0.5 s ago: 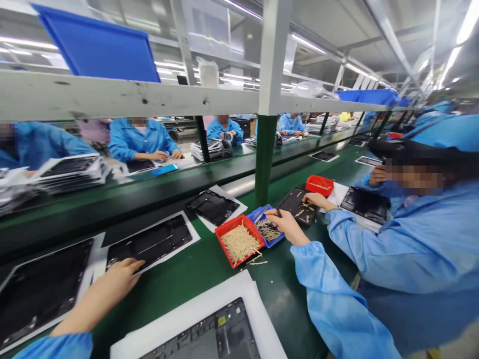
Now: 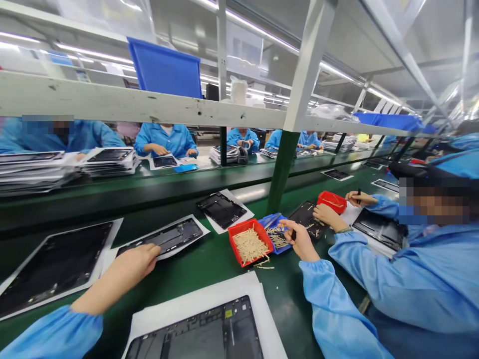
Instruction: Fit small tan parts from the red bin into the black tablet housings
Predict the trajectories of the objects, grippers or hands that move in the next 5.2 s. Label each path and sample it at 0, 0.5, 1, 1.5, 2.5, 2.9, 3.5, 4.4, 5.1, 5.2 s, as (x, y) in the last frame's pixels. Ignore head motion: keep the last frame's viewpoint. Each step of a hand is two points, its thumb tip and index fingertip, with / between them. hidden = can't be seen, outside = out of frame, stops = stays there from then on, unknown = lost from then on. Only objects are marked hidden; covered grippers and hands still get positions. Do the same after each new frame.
black tweezers: (293, 235) (277, 229) (267, 237) (260, 249) (259, 251) (268, 241) (257, 257) (258, 255) (244, 264) (226, 286)
black tablet housing: (161, 240) (153, 265) (160, 272) stops
small black flex strip with tan backing: hidden hidden (252, 240) (252, 244) hidden hidden (247, 251) (245, 251) (193, 340) (189, 348)
left hand: (158, 259)/(158, 260) (204, 269)/(205, 264) (253, 239)/(248, 241) (251, 244)/(252, 247) (249, 244)/(249, 252) (250, 249)/(248, 256) (250, 249)/(246, 260) (243, 254)/(244, 263) outside/(179, 340) outside/(179, 342)
right hand: (285, 221)/(281, 223) (257, 233)/(257, 234) (250, 239)/(254, 246) (254, 248)/(254, 251) (255, 251)/(254, 254) (257, 240)/(262, 248) (248, 250)/(245, 251) (252, 250)/(249, 250) (227, 259)/(220, 266) (198, 293)/(201, 295)

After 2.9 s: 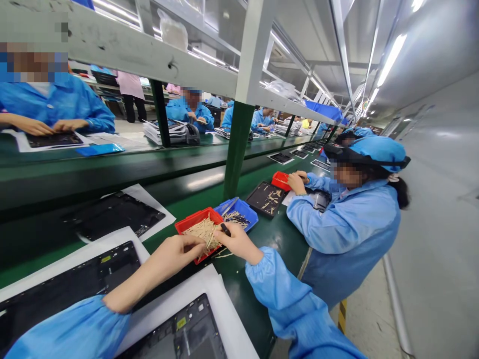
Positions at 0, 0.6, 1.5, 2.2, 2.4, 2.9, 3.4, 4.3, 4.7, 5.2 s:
black tweezers: (225, 230) (213, 251) (214, 248) (193, 267) (170, 303) (143, 330) outside (99, 341) (100, 345) (102, 344)
small black flex strip with tan backing: hidden (199, 248) (197, 248) outside outside outside outside outside hidden hidden
left hand: (204, 244)/(202, 252) (203, 246)/(200, 257) (194, 255)/(196, 263) outside outside outside unknown
right hand: (212, 232)/(218, 239) (202, 246)/(198, 248) (207, 245)/(203, 245) (168, 271)/(162, 278) (120, 334)/(131, 327) outside/(115, 355) outside outside outside outside

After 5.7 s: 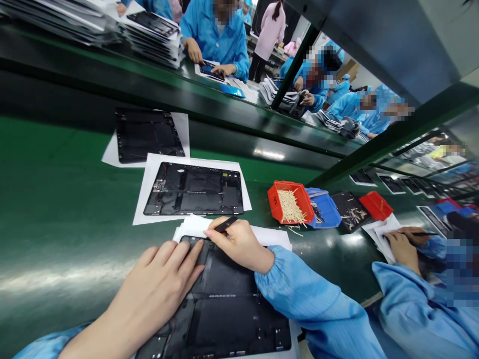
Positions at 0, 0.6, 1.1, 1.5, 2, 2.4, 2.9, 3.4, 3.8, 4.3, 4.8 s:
black tweezers: (224, 224) (237, 230) (236, 229) (235, 224) (236, 223) (234, 224) (235, 225) (229, 240) (231, 242) (239, 232) (234, 245)
left hand: (198, 262)/(200, 241) (197, 262)/(199, 244) (194, 268)/(204, 253) (200, 271)/(204, 250) (200, 268)/(210, 245) stops
right hand: (203, 231)/(203, 238) (217, 230)/(217, 238) (219, 231)/(218, 237) (217, 227)/(218, 234) (220, 227)/(220, 235) (219, 227)/(219, 235) (219, 228)/(219, 235) (215, 238)/(213, 244) (215, 240)/(214, 245) (221, 232)/(222, 243) (217, 241)/(214, 244)

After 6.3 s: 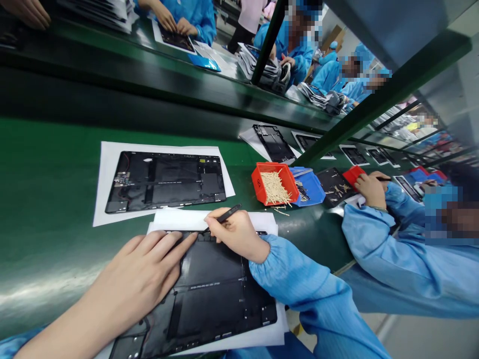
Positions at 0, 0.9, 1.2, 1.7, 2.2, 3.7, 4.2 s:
black tweezers: (225, 216) (224, 226) (234, 224) (228, 236) (225, 236) (217, 229) (215, 233)
left hand: (177, 256)/(197, 234) (177, 255)/(197, 233) (177, 255)/(194, 236) (177, 254)/(189, 237) (176, 251)/(184, 228) (172, 233)/(185, 232) (173, 233)/(185, 233)
right hand: (207, 221)/(205, 228) (207, 225)/(204, 232) (209, 226)/(213, 235) (208, 233)/(205, 236) (203, 237)/(200, 240) (192, 231)/(192, 236) (189, 237)/(190, 239)

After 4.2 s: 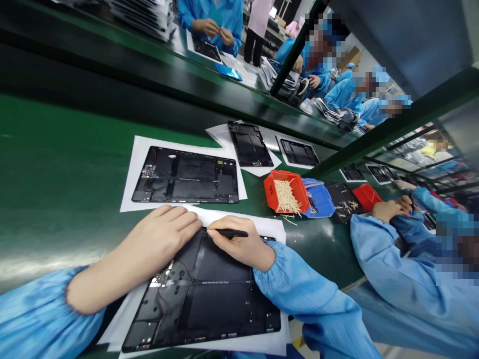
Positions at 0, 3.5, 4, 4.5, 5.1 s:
black tweezers: (229, 232) (299, 198) (306, 196) (320, 196) (332, 203)
right hand: (206, 233)/(205, 235) (299, 204)/(301, 200) (306, 202)/(305, 201) (315, 202)/(311, 202) (322, 204)/(318, 199)

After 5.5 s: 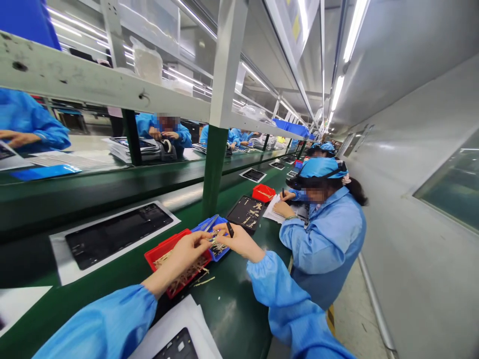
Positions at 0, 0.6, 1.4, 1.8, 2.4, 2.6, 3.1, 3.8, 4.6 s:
black tweezers: (230, 229) (210, 247) (205, 261) (212, 250) (197, 278) (199, 271) (209, 254) outside outside
small black flex strip with tan backing: (213, 238) (195, 248) (192, 258) (189, 263) (183, 271) (181, 272) outside outside outside
right hand: (213, 239)/(212, 235) (196, 249)/(198, 256) (192, 264)/(198, 272) (194, 254)/(200, 266) (184, 272)/(179, 273) (187, 270)/(182, 272) (198, 243)/(194, 254) outside outside

